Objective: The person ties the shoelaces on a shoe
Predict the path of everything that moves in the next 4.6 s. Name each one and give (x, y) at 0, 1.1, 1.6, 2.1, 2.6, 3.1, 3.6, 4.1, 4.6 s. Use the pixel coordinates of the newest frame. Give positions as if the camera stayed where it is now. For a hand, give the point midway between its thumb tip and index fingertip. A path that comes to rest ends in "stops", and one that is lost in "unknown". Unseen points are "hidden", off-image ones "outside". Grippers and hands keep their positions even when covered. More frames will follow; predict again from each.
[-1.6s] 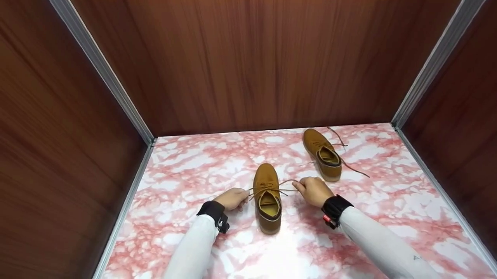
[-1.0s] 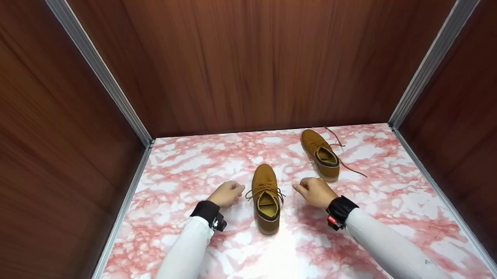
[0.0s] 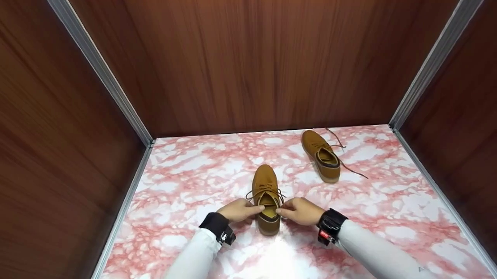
tan lace-up shoe: (266, 198) (262, 194) (252, 176) (241, 171) (232, 164) stops
left hand: (263, 211) (263, 209) (252, 188) (240, 180) (233, 172) (228, 173) (227, 173) (227, 172) (216, 160)
right hand: (282, 211) (273, 208) (262, 190) (254, 179) (246, 178) (243, 180) (257, 183) (276, 179) (308, 159)

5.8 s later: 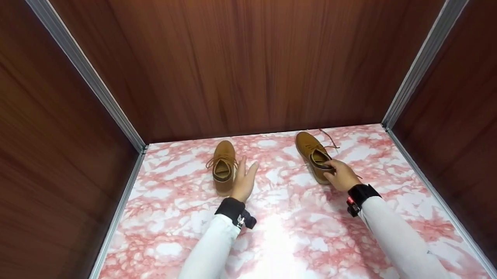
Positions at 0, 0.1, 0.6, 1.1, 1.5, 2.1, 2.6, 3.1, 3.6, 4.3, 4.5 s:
tan lace-up shoe: (315, 157) (316, 157) (312, 160) (293, 169) (278, 181) (272, 193) (271, 197) (273, 202) stops
left hand: (255, 156) (260, 157) (275, 162) (278, 172) (281, 176) (275, 191) (274, 199) stops
right hand: (328, 166) (329, 166) (329, 169) (314, 178) (299, 192) (286, 212) (283, 216) (288, 207) (294, 192) (295, 190) (298, 189)

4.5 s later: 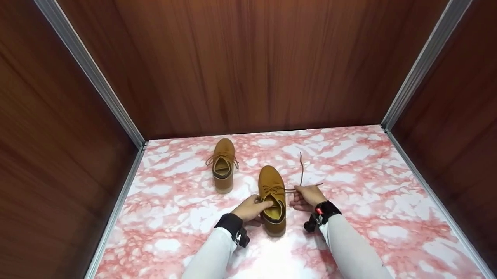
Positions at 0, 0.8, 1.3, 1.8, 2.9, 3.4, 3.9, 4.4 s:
left hand: (273, 199) (278, 185) (272, 177) (265, 171) (248, 180) (247, 183) (249, 180) (253, 177)
right hand: (297, 188) (298, 189) (297, 189) (298, 189) (297, 188) (296, 188) (301, 174) (300, 163)

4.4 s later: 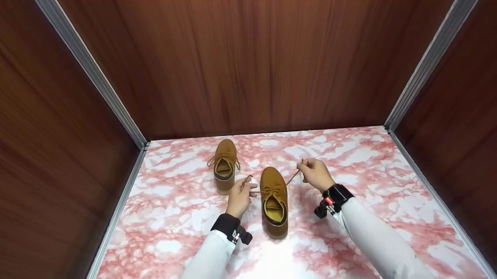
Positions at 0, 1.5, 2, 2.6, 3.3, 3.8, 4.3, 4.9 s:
left hand: (254, 178) (275, 174) (286, 172) (289, 177) (283, 176) (282, 175) (281, 174) (277, 168)
right hand: (302, 165) (299, 158) (297, 156) (284, 153) (299, 156) (290, 174) (293, 178) (297, 177)

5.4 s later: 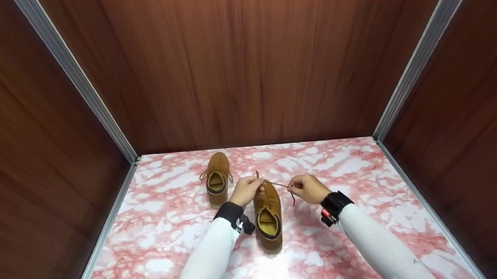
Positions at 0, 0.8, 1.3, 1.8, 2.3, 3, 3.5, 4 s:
left hand: (268, 180) (266, 181) (267, 181) (266, 182) (266, 181) (267, 183) (261, 190) (260, 194)
right hand: (292, 188) (290, 189) (288, 188) (285, 186) (282, 181) (273, 194) (278, 199) (292, 191)

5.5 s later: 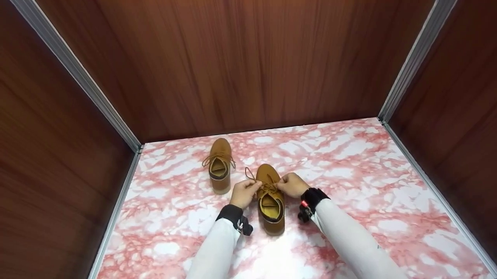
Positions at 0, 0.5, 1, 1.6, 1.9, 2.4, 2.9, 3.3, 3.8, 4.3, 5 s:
left hand: (265, 182) (265, 182) (265, 181) (265, 180) (265, 180) (261, 171) (254, 164) (250, 163) (250, 164) (251, 167) (251, 177)
right hand: (282, 185) (285, 171) (288, 162) (282, 166) (283, 165) (291, 161) (291, 160) (293, 161) (298, 163) (301, 164) (303, 166)

